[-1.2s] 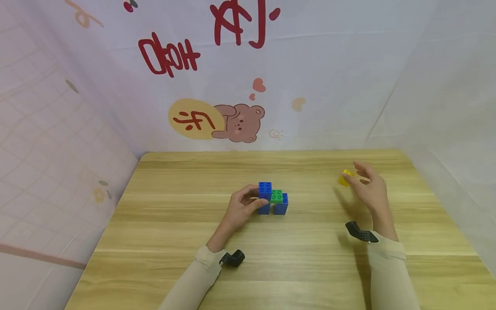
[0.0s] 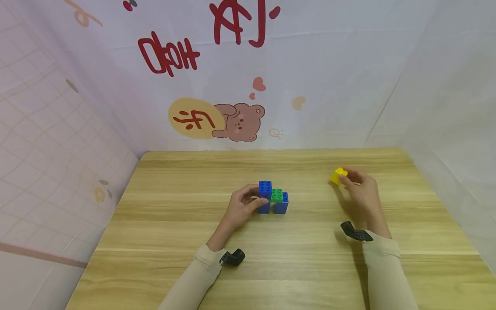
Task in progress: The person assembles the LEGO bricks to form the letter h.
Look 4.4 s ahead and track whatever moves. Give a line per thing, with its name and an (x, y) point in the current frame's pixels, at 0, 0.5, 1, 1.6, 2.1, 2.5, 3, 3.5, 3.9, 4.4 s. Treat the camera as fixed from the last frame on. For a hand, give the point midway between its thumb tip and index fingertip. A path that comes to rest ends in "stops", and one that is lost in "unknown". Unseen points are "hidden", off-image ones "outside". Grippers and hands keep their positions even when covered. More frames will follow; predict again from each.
yellow LEGO brick: (339, 177) (328, 175) (314, 176) (300, 177) (294, 178) (288, 180) (286, 181) (284, 178) (280, 177) (267, 178)
right hand: (343, 172) (331, 171) (316, 171) (301, 174) (295, 174) (289, 177) (286, 179) (286, 176) (281, 174) (268, 175)

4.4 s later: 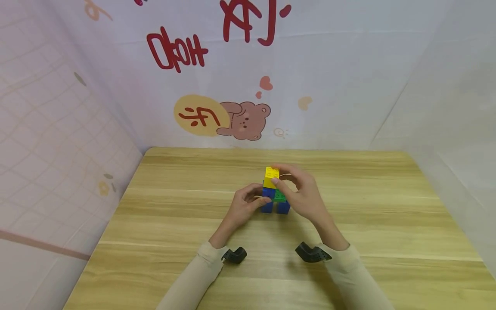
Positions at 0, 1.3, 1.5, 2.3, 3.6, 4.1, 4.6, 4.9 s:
right hand: (272, 174) (270, 180) (270, 180) (280, 188) (284, 202) stops

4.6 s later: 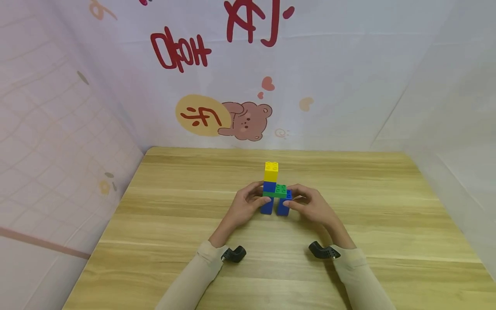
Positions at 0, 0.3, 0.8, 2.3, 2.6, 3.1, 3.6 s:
left hand: (270, 191) (269, 190) (268, 193) (267, 200) (266, 200) (266, 199) (257, 194)

